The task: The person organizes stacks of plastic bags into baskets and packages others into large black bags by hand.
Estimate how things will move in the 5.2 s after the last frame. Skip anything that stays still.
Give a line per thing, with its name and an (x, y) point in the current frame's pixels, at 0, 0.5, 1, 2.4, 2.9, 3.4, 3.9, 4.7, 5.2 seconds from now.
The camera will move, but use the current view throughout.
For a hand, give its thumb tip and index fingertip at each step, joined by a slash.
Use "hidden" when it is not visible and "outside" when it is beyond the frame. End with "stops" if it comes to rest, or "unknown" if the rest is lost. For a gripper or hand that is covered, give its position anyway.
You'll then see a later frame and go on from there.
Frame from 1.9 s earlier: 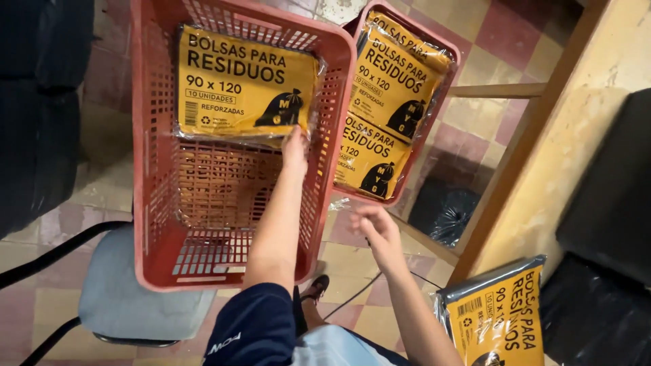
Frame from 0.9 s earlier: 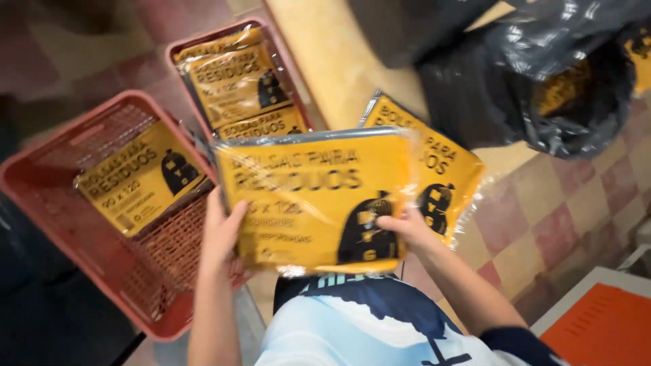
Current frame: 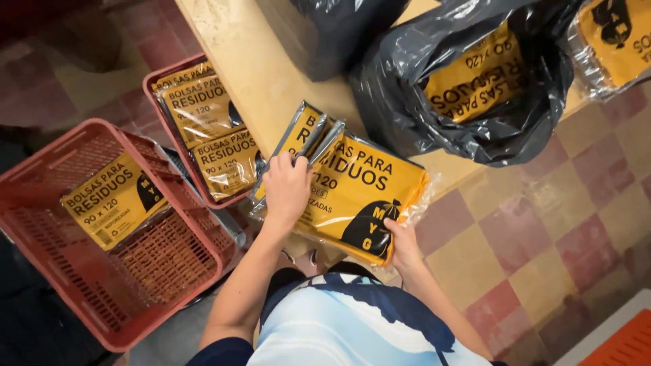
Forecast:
yellow pack of garbage bags: (351, 198) (353, 193) (363, 191) (379, 187) (379, 187) (379, 187) hidden hidden hidden
yellow pack of garbage bags: (115, 200) (115, 200) (115, 200) (115, 194) (62, 218) (200, 235) (367, 209) (360, 211) (350, 200)
stack of yellow garbage bag packs: (341, 185) (345, 189) (358, 190) (363, 186) (363, 186) (363, 186) (363, 186) (354, 198) (353, 194)
left hand: (313, 173)/(301, 171) (308, 165)/(294, 155) (317, 157)/(298, 151) (164, 205)/(172, 205) (97, 224)/(98, 227) (163, 226)/(174, 224) (308, 174)/(293, 174) (309, 183)/(307, 176) (306, 174)/(304, 174)
right hand: (380, 217)/(383, 212) (373, 220)/(397, 206) (387, 219)/(400, 213) (245, 236)/(250, 231) (152, 216)/(156, 222) (264, 222)/(285, 218) (409, 232)/(420, 215) (406, 223)/(426, 217) (384, 224)/(419, 218)

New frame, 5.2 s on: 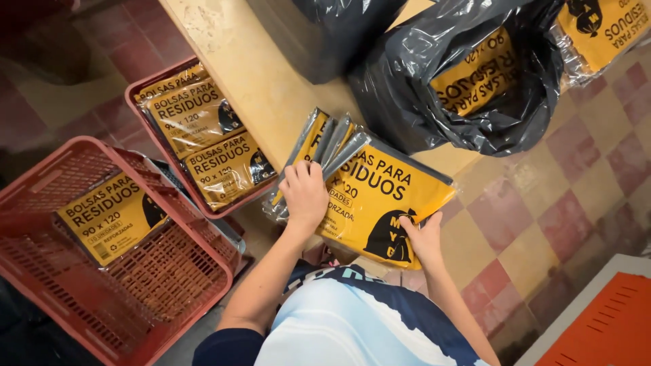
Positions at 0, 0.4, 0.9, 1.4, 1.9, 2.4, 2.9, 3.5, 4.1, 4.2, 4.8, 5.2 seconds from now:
yellow pack of garbage bags: (368, 198) (369, 198) (368, 194) (366, 209) (370, 236) (475, 203) (576, 79) (496, 39) (483, 51) (477, 51) (456, 43) (467, 44)
stack of yellow garbage bag packs: (361, 191) (362, 192) (362, 190) (364, 208) (372, 236) (480, 196) (570, 85) (494, 46) (483, 54) (477, 55) (458, 49) (469, 49)
large open black plastic bag: (458, 79) (458, 79) (458, 79) (458, 79) (458, 79) (458, 79) (458, 79) (433, 79) (416, 67) (452, 56) (432, 61) (403, 67)
left hand: (316, 175)/(314, 175) (323, 173)/(305, 167) (321, 172)/(303, 157) (343, 196)/(317, 184) (353, 251)/(339, 243) (448, 228)/(424, 208) (562, 56)/(508, 72) (491, 168)/(458, 157) outside outside (498, 143)/(475, 136) (498, 128)/(486, 127)
right hand: (396, 218)/(428, 210) (397, 217)/(425, 209) (391, 216)/(420, 210) (400, 228)/(408, 225) (427, 243)/(411, 241) (601, 223)/(570, 173) outside/(621, 90) (581, 11)/(548, 10) (563, 32)/(536, 28) (560, 29)/(530, 34) (531, 14)/(507, 9) (536, 20)/(512, 16)

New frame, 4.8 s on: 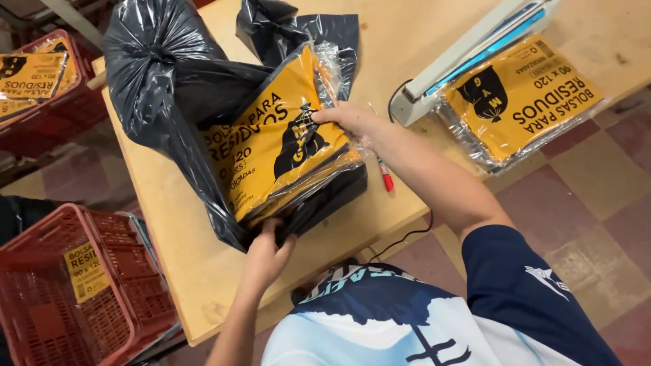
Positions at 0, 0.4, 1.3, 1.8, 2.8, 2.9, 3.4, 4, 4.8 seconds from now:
yellow pack of garbage bags: (277, 142) (279, 144) (283, 143) (282, 146) (260, 160) (258, 160) (257, 154) (270, 149) (244, 175)
stack of yellow garbage bag packs: (280, 147) (282, 148) (283, 143) (282, 146) (260, 160) (258, 160) (257, 154) (270, 149) (244, 175)
large open black plastic bag: (259, 158) (258, 159) (273, 169) (274, 166) (263, 161) (259, 155) (263, 149) (266, 135) (355, 164)
left hand: (295, 239)/(285, 229) (345, 220)/(337, 217) (384, 183)/(353, 187) (346, 100)/(341, 106) (353, 142)/(338, 125) (346, 167)/(337, 132) (306, 187)/(304, 184) (213, 217)/(209, 223) (164, 316)/(173, 312)
right hand: (311, 120)/(315, 112) (305, 126)/(308, 120) (354, 152)/(350, 154) (349, 119)/(349, 106) (374, 147)/(363, 135) (391, 119)/(384, 93) (293, 179)/(280, 155) (301, 165)/(257, 158) (272, 181)/(246, 155)

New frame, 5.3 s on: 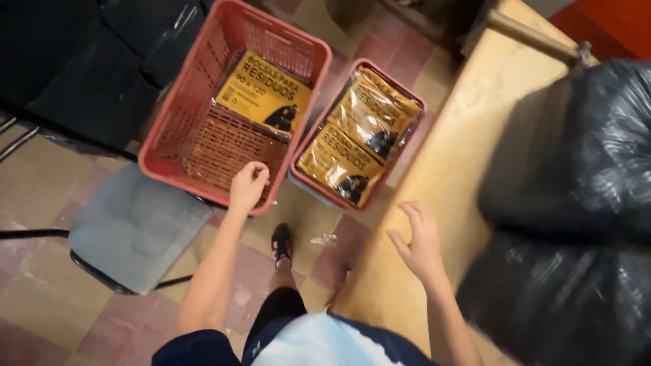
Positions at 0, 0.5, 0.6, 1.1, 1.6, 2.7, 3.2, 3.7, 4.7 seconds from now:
yellow pack of garbage bags: (264, 95) (264, 95) (265, 88) (267, 76) (251, 72) (421, 262) stops
red plastic crate: (236, 107) (236, 107) (236, 107) (236, 107) (236, 107) (236, 107) (235, 112) (238, 105) outside
left hand: (265, 172)/(267, 172) (280, 141)/(280, 147) (286, 138)/(288, 145) (277, 124)/(273, 127) (274, 110)/(268, 121) (340, 221)/(332, 225) (249, 203)/(251, 181) (255, 164)/(246, 145) outside
right hand: (390, 229)/(399, 205) (391, 202)/(415, 183) (391, 202)/(415, 181) (392, 203)/(415, 183) (365, 192)/(372, 179) (413, 273)/(425, 263) (400, 190)/(420, 181) (396, 193)/(412, 184) outside

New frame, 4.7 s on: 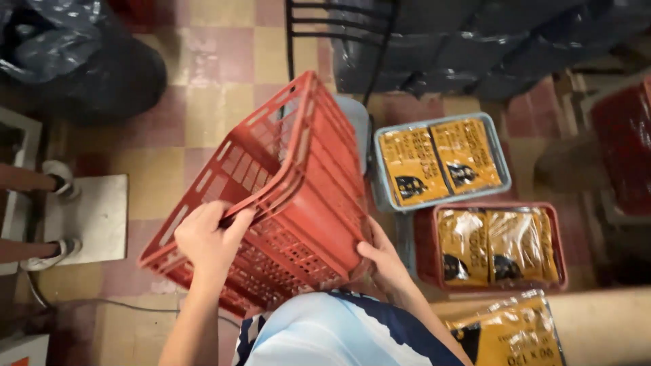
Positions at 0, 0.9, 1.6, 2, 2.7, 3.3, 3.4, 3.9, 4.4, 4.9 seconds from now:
red plastic crate: (267, 203) (92, 86) outside outside outside outside outside outside outside outside
left hand: (242, 207)/(230, 224) (22, 75)/(15, 89) outside outside outside outside outside outside outside outside
right hand: (361, 244)/(356, 211) (139, 81)/(158, 69) outside outside outside outside outside outside outside outside

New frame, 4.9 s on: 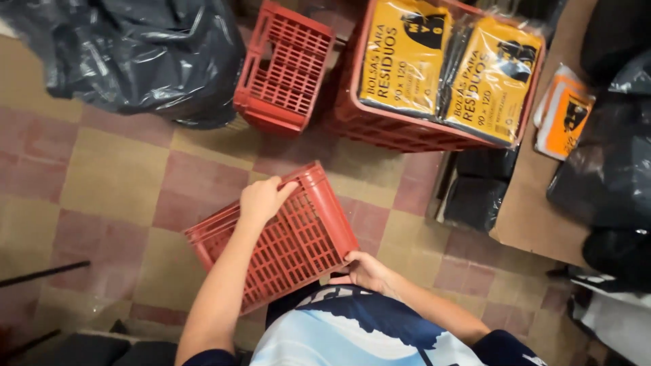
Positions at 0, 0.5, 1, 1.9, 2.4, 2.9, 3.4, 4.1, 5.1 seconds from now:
red plastic crate: (275, 236) (354, 196) (371, 165) hidden hidden hidden hidden hidden hidden
left hand: (296, 184)/(280, 191) (337, 166)/(329, 158) (365, 161)/(362, 143) (203, 352)/(209, 351) outside outside outside outside outside
right hand: (344, 259)/(330, 253) (398, 238)/(383, 235) (393, 215)/(385, 214) (133, 221)/(137, 227) (7, 140)/(17, 148) outside outside outside outside

